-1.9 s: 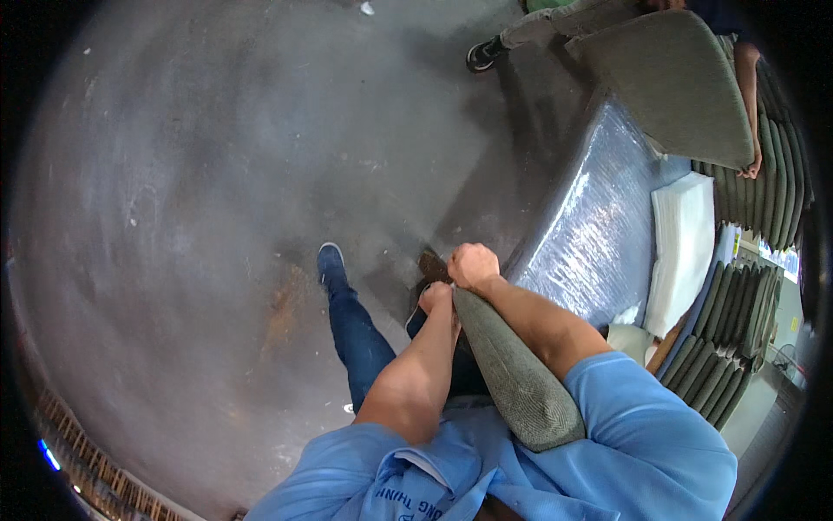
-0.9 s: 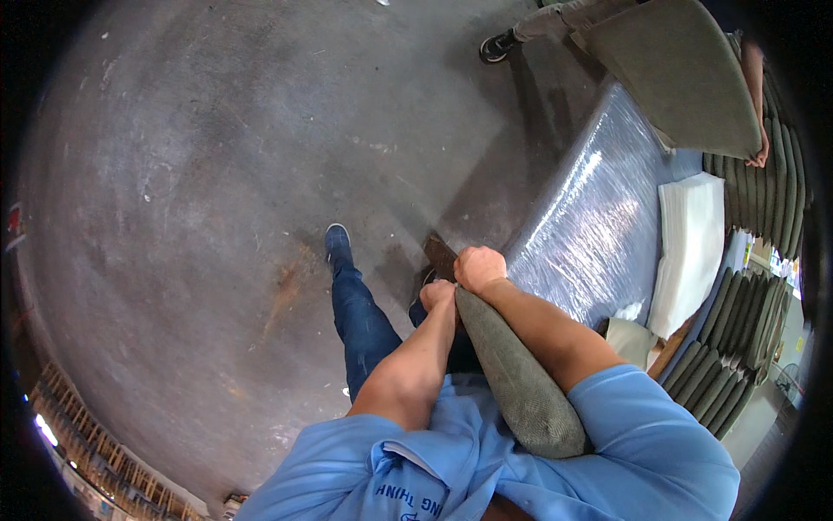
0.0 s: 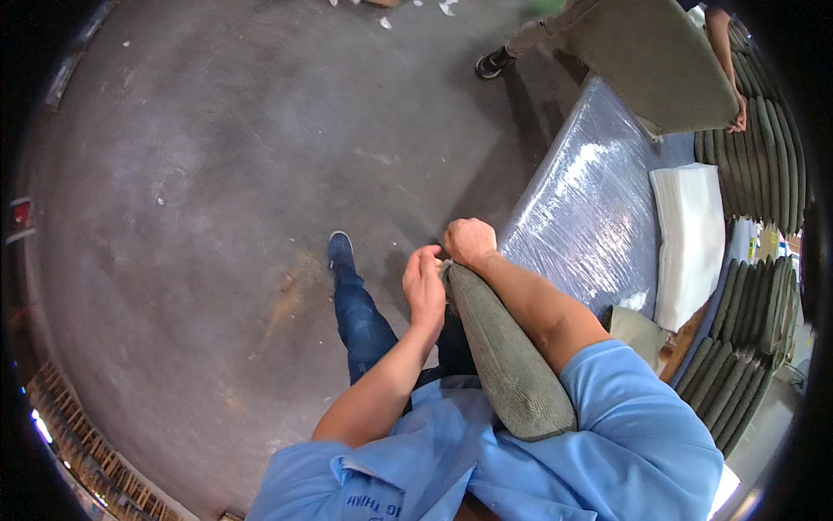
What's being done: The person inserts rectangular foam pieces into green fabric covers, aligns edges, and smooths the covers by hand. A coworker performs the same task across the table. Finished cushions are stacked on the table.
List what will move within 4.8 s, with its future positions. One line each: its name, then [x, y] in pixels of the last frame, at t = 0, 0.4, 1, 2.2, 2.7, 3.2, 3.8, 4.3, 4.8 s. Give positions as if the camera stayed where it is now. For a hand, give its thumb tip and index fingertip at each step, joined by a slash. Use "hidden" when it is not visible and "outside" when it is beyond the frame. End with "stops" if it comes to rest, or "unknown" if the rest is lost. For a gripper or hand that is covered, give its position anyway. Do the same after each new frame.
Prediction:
green fabric-covered cushion: [510, 358] [519, 355] [530, 362] [553, 370] [548, 317] [537, 276] [503, 258] [494, 255] [508, 260]
left hand: [427, 253]/[443, 257] [457, 321]/[490, 300] [468, 260]/[480, 251] [654, 190]/[627, 205] [663, 146]/[632, 144] [614, 206]/[592, 200] [485, 357]/[486, 341] [484, 343]/[487, 326] [491, 350]/[494, 352]
right hand: [448, 234]/[456, 238] [471, 220]/[485, 218] [599, 368]/[581, 369] [533, 445]/[533, 424] [524, 419]/[525, 396] [464, 356]/[481, 334] [455, 336]/[470, 312] [433, 353]/[441, 318] [461, 345]/[454, 311]

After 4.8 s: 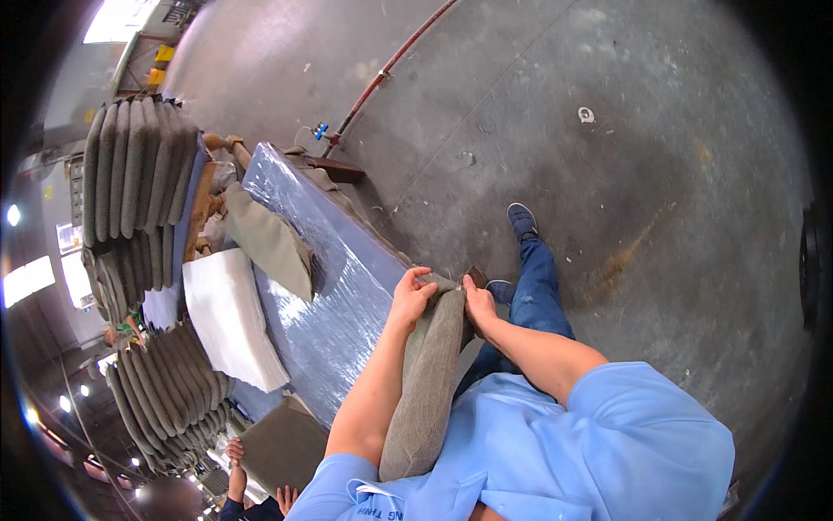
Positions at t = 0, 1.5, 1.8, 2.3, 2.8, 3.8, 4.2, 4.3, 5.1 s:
green fabric-covered cushion: [426, 382] [476, 391] [480, 402] [441, 399] [442, 398] [424, 398] [419, 423] [428, 417] [495, 392]
left hand: [435, 285]/[430, 271] [457, 255]/[450, 256] [459, 252]/[451, 254] [438, 265]/[428, 255] [391, 370]/[437, 344] [400, 413]/[415, 387] [390, 394]/[406, 369] [402, 372]/[416, 348] [400, 368]/[395, 363]
right hand: [464, 272]/[466, 294] [468, 286]/[476, 289] [467, 280]/[477, 284] [456, 283]/[461, 288] [455, 283]/[458, 287] [423, 317]/[418, 303] [409, 330]/[412, 355] [431, 288]/[432, 323] [418, 357]/[406, 342]

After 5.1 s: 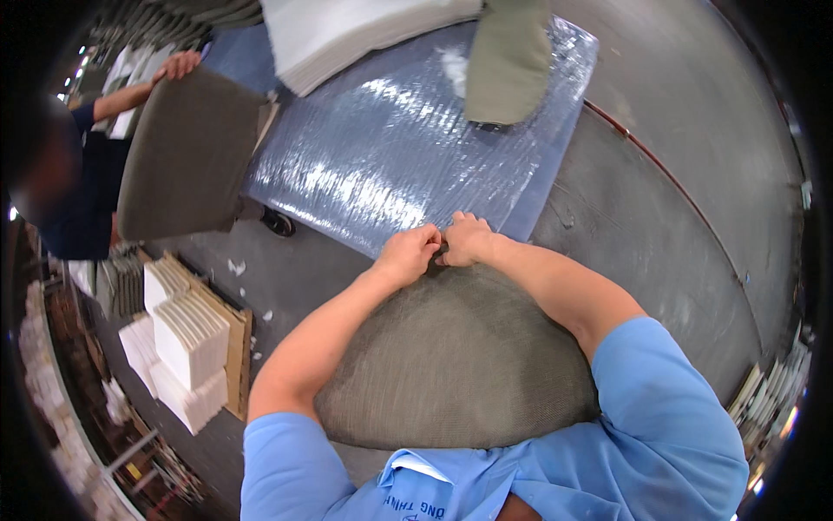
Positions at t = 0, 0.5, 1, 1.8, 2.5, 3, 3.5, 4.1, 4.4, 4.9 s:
green fabric-covered cushion: [456, 365] [457, 328] [477, 292] [519, 258] [499, 307] [483, 329] [503, 314] [502, 327] [506, 325] [497, 330]
left hand: [432, 252]/[431, 242] [407, 305]/[415, 300] [407, 279]/[415, 269] [448, 278]/[459, 264] [442, 271]/[451, 255] [431, 279]/[440, 264] [424, 277]/[433, 263] [435, 296]/[444, 282] [469, 318]/[479, 305] [468, 310]/[477, 299]
right hand: [441, 262]/[444, 238] [429, 252]/[445, 239] [434, 246]/[448, 241] [457, 230]/[457, 231] [442, 245]/[469, 243] [440, 252]/[466, 249] [410, 260]/[437, 249] [431, 261]/[453, 250] [486, 250]/[497, 244] [484, 246]/[499, 243]

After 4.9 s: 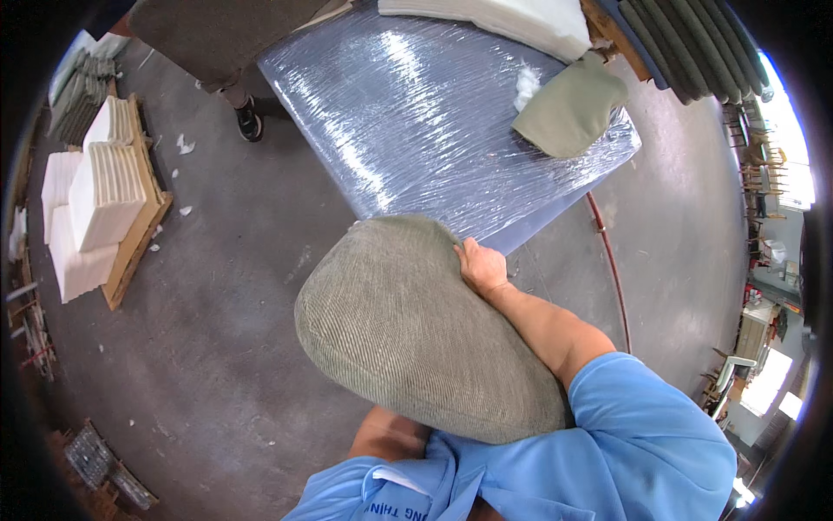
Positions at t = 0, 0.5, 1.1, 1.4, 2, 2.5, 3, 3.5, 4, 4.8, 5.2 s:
green fabric-covered cushion: [423, 333] [450, 324] [468, 302] [425, 335] [454, 314] [513, 287] [499, 187] [533, 204] [536, 204] [499, 187] [504, 178]
left hand: [403, 300]/[413, 295] [422, 303]/[428, 295] [429, 266]/[423, 258] [305, 309]/[287, 255] [387, 250]/[371, 224] [524, 138]/[533, 110] [566, 127]/[539, 78] [555, 59]/[494, 0] [548, 39]/[515, 7] outside outside/[534, 0]
right hand: [454, 247]/[468, 252] [434, 278]/[397, 243] [413, 237]/[398, 234] [411, 276]/[343, 225] [401, 226]/[375, 216] [677, 149]/[632, 41] [572, 80]/[544, 56] [602, 315]/[586, 215] [537, 374]/[585, 273] [572, 6]/[541, 10] outside/[545, 13]

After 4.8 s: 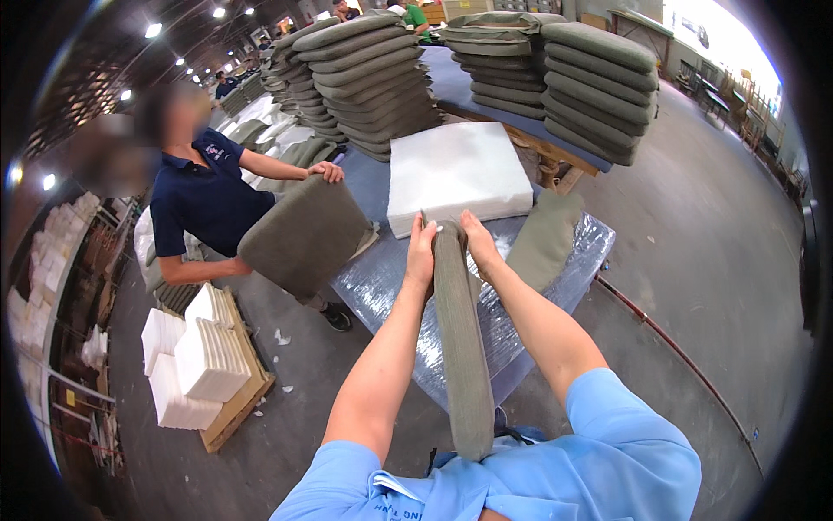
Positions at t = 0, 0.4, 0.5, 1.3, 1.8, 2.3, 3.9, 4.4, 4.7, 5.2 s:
green fabric-covered cushion: [462, 339] [455, 334] [454, 332] [471, 334] [465, 326] [468, 326] [455, 312] [430, 280] [417, 288] [430, 321]
left hand: [426, 223]/[425, 212] [429, 224]/[437, 224] [426, 219]/[437, 225] [431, 219]/[447, 233] [408, 210]/[426, 216] [396, 190]/[410, 205] [419, 209]/[426, 219] [387, 196]/[395, 203] [371, 213]/[384, 218] [331, 304]/[345, 301]
right hand: [456, 213]/[454, 216] [442, 197]/[448, 226] [440, 194]/[449, 223] [425, 200]/[436, 213] [454, 209]/[450, 218] [437, 217]/[432, 231] [488, 243]/[488, 241] [448, 359]/[472, 293] [444, 356]/[454, 292] [525, 310]/[522, 288]

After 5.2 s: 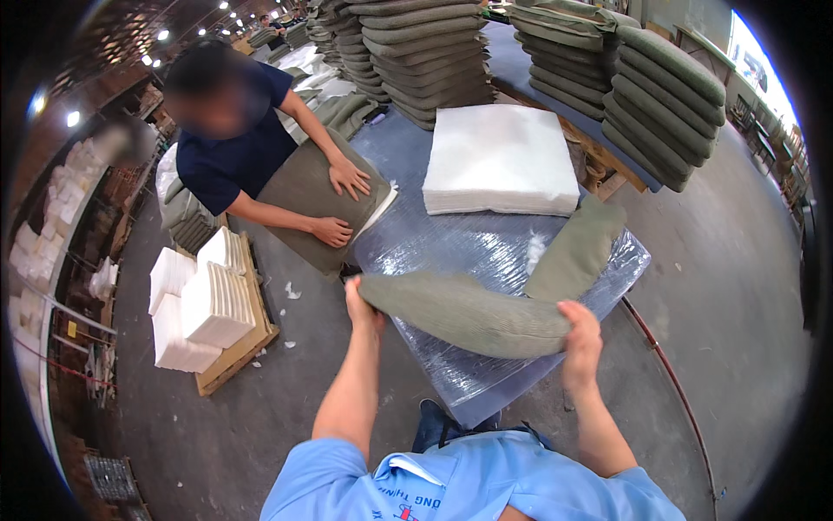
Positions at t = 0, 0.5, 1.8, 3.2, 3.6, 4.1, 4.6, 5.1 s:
green fabric-covered cushion: [466, 315] [520, 355] [460, 348] [465, 347] [476, 353] [485, 343] [482, 344] [478, 344]
left hand: [364, 272]/[379, 271] [404, 377]/[414, 377] [455, 351]/[460, 300] [496, 224]/[506, 232] [503, 235]/[514, 245] [503, 204]/[507, 216] [511, 180]/[506, 197] [506, 188]/[521, 224]
right hand: [569, 333]/[571, 304] [594, 280]/[590, 271] [469, 353]/[489, 310] [509, 191]/[514, 215] [518, 192]/[524, 219] [524, 219]/[507, 232] [523, 228]/[508, 242] [540, 215]/[535, 230]

